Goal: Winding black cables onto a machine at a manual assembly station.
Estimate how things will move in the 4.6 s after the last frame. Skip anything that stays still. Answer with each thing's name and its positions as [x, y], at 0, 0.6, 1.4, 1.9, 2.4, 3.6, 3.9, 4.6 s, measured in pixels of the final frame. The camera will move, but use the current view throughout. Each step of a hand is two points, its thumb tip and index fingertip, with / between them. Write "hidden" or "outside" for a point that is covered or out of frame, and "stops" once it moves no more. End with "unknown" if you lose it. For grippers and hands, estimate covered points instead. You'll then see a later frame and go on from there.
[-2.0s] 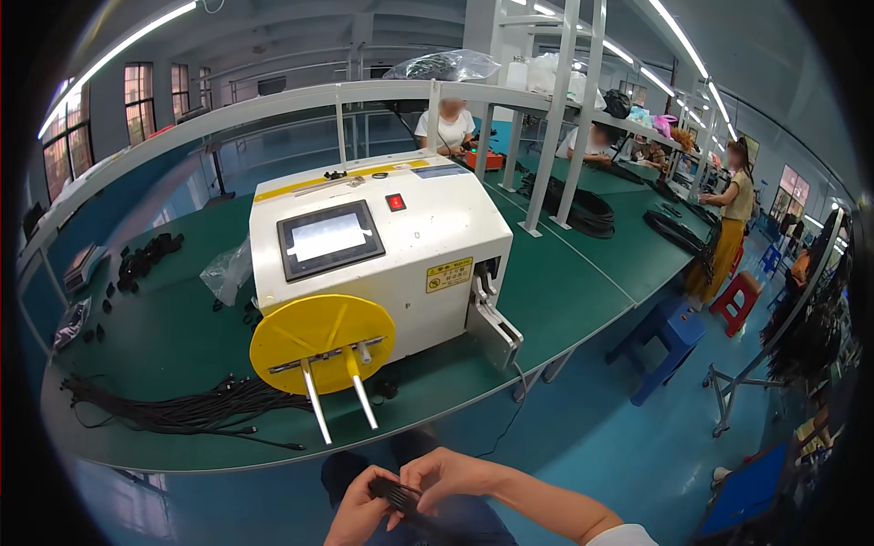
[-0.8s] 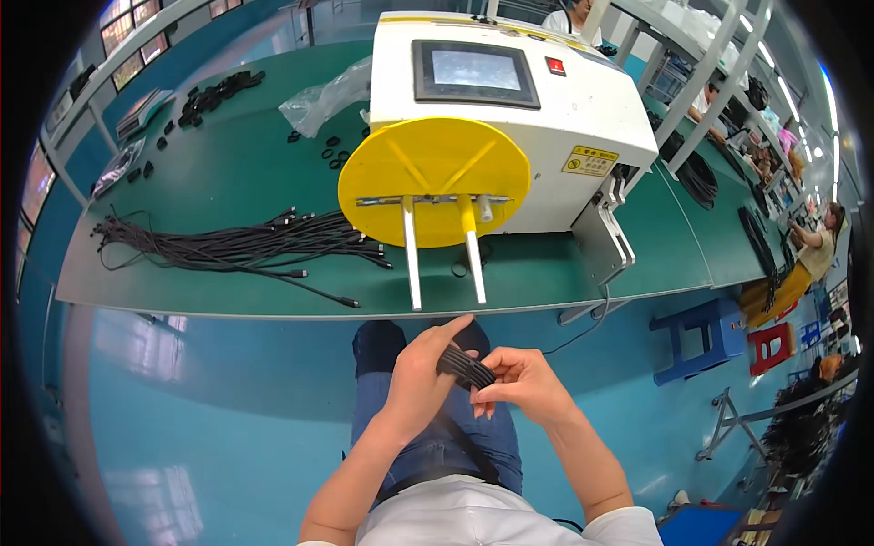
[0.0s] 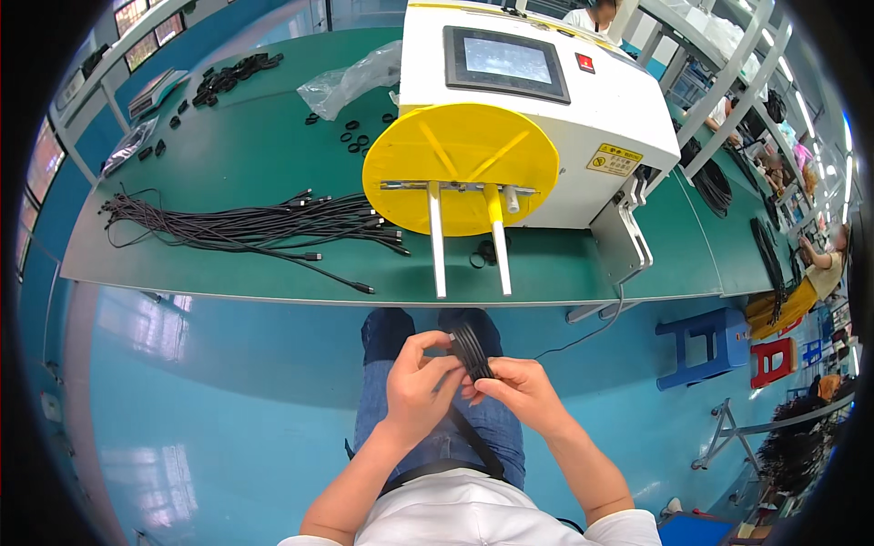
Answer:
coiled black cable: [471, 352] [441, 350] [374, 322] [386, 319] [380, 341] [282, 232] [273, 187] [239, 154]
left hand: [456, 369]/[457, 361] [418, 343]/[442, 321] [377, 317]/[385, 298] [399, 313]/[401, 295] [378, 328]/[402, 315] [271, 221]/[289, 216] [292, 194]/[281, 187] [284, 221]/[282, 212]
right hand: [478, 384]/[464, 380] [456, 387]/[448, 369] [434, 350]/[422, 331] [410, 342]/[394, 325] [414, 370]/[418, 353] [441, 318]/[437, 304] stops

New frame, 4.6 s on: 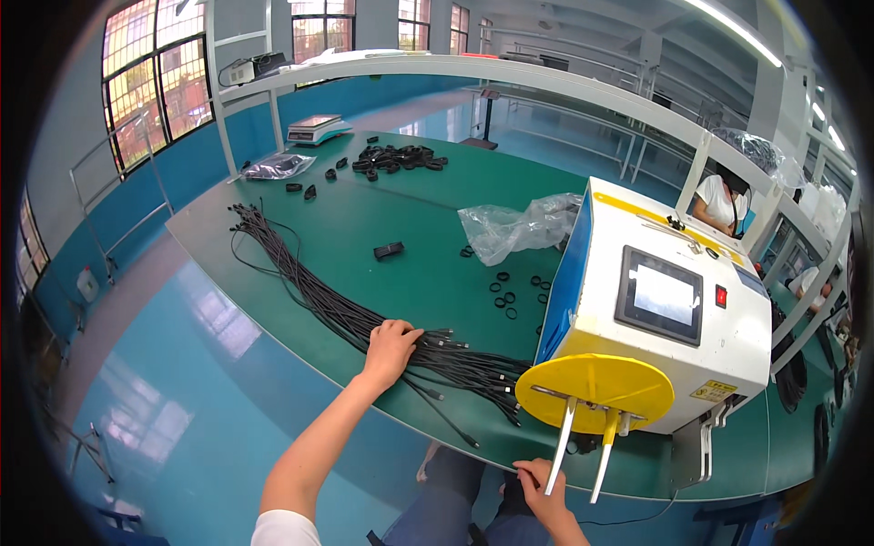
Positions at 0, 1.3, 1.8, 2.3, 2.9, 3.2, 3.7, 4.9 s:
black cable: hidden [616, 499] [597, 426] [580, 393] [582, 391] [570, 390] [563, 396] [550, 396]
left hand: [414, 341]/[414, 333] [600, 503]/[629, 493] [574, 420]/[582, 413] [573, 391]/[571, 389] [570, 391]/[569, 386] [548, 392]/[548, 387] [537, 402]/[537, 396] [485, 402]/[487, 397]
right hand: [516, 473]/[515, 466] [601, 524]/[606, 506] [628, 461]/[633, 452] [601, 431]/[607, 431] [600, 426]/[606, 423] [600, 427]/[606, 424] [598, 426]/[603, 427] [624, 434]/[633, 422]

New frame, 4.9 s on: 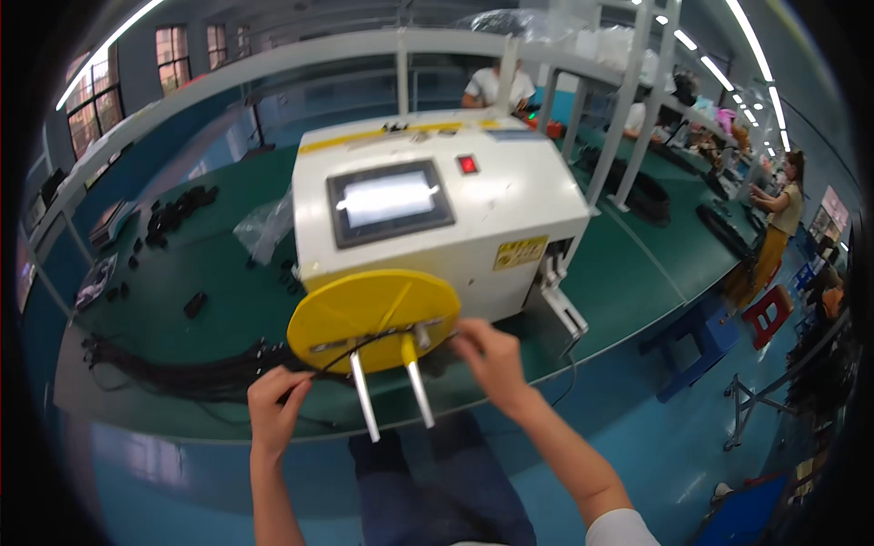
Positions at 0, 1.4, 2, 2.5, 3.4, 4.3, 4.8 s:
black cable: [358, 347] [352, 355] [340, 357] [342, 362] [347, 370] [388, 381] [388, 385]
left hand: [305, 384]/[303, 379] [307, 386]/[308, 377] [272, 398]/[271, 399] [263, 413]/[254, 421] [292, 405]/[286, 399] [379, 418]/[387, 396] [384, 420]/[388, 405]
right hand: [455, 340]/[455, 325] [432, 348]/[433, 339] [437, 344]/[440, 335] [441, 357]/[446, 343] [460, 358]/[458, 347] [469, 370]/[463, 358] [465, 382]/[459, 370]

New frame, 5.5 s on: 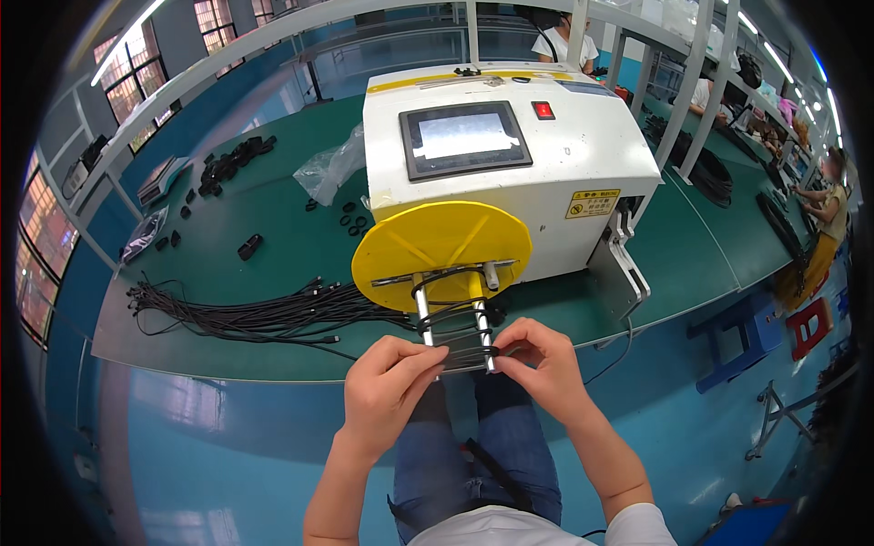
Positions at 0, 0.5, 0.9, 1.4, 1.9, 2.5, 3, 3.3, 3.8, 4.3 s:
left hand: [435, 369]/[442, 349] [435, 367]/[441, 352] [431, 370]/[445, 360] [427, 376]/[433, 362] [435, 374]/[429, 352] [425, 365]/[427, 349] [427, 363]/[430, 347] [430, 362]/[427, 344] [428, 362]/[418, 344] [438, 367]/[409, 332]
right hand: [496, 363]/[497, 346] [499, 353]/[502, 345] [499, 352]/[502, 346] [470, 368]/[464, 356] [472, 363]/[467, 355] [473, 362]/[469, 354] [475, 360]/[473, 353] [479, 359]/[474, 352] [484, 368]/[474, 355] [484, 353]/[476, 342]

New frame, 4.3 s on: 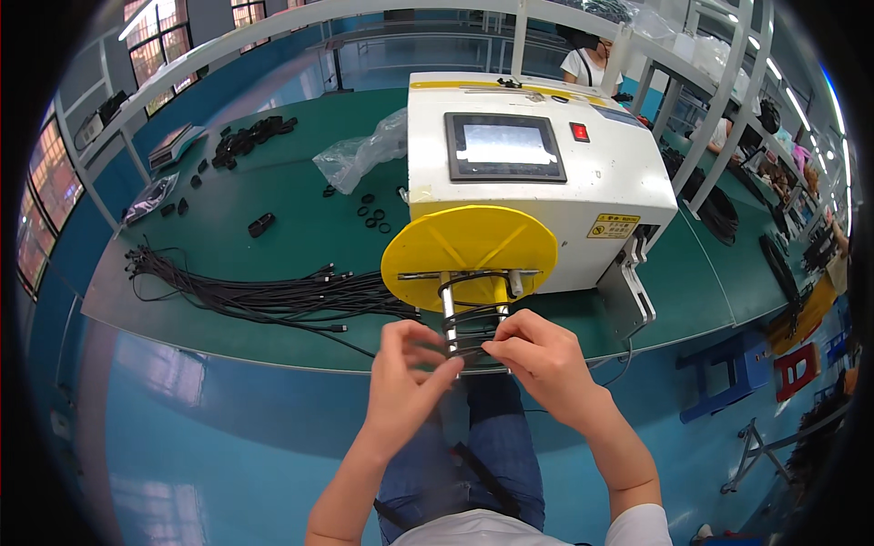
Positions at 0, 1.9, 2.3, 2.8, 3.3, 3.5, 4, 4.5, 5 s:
black cable: [474, 324] [473, 319] [471, 324] [472, 347] [476, 350] [476, 395] [474, 428] [469, 431] [461, 423]
left hand: [456, 365]/[430, 328] [457, 346]/[474, 281] [463, 352]/[477, 285] [465, 367]/[480, 312] [465, 366]/[481, 331] [458, 411]/[477, 373] [485, 445]/[490, 424] [488, 439]/[485, 427] [479, 431]/[463, 414]
right hand: [502, 356]/[497, 345] [470, 316]/[469, 297] [468, 313]/[463, 298] [472, 348]/[466, 333] [476, 369]/[475, 343] [479, 414]/[475, 383] [485, 417]/[467, 408] [460, 420]/[448, 413] [477, 421]/[472, 423]

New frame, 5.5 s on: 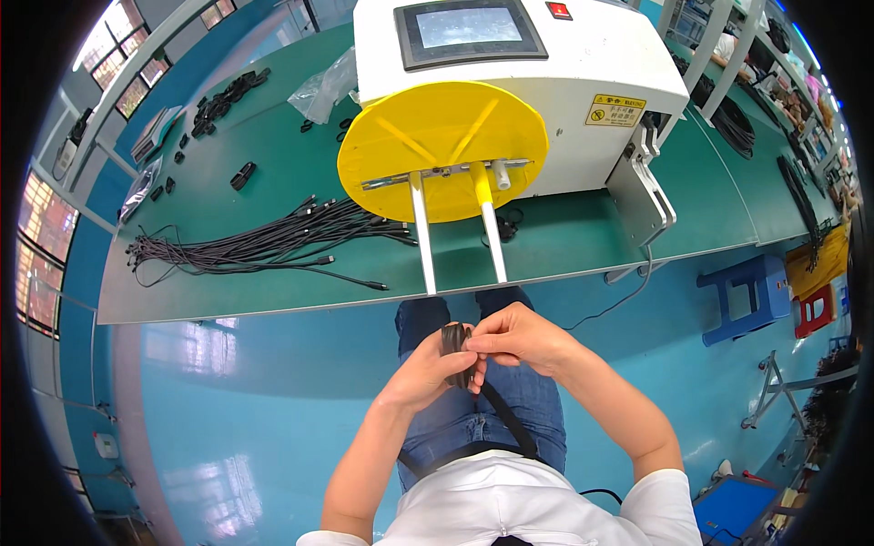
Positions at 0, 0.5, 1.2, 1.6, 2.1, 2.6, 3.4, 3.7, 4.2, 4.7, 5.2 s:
black cable: [456, 352] [460, 338] [471, 342] [471, 334] [455, 328] [484, 308] [481, 322] [466, 319] [478, 313] [480, 330] [479, 320]
small black band: hidden hidden hidden hidden [515, 220] [520, 284] [474, 308] [461, 328] [478, 310] [486, 315] [479, 313]
left hand: [477, 356]/[478, 342] [474, 352]/[459, 333] [479, 356]/[466, 342] [475, 346]/[463, 333] [478, 342]/[465, 331] [499, 327]/[496, 307] [473, 336]/[467, 312] [479, 336]/[460, 312] [479, 328]/[459, 310] [479, 329]/[481, 327] [461, 315]/[474, 317]
right hand: [468, 340]/[472, 353] [467, 335]/[470, 339] [464, 333]/[465, 323] [472, 330]/[467, 316] [523, 236]/[519, 222] [526, 278]/[527, 276] [498, 325]/[475, 316] [476, 358]/[456, 343] [471, 328]/[473, 317] [488, 327]/[484, 317] [484, 329]/[499, 301]

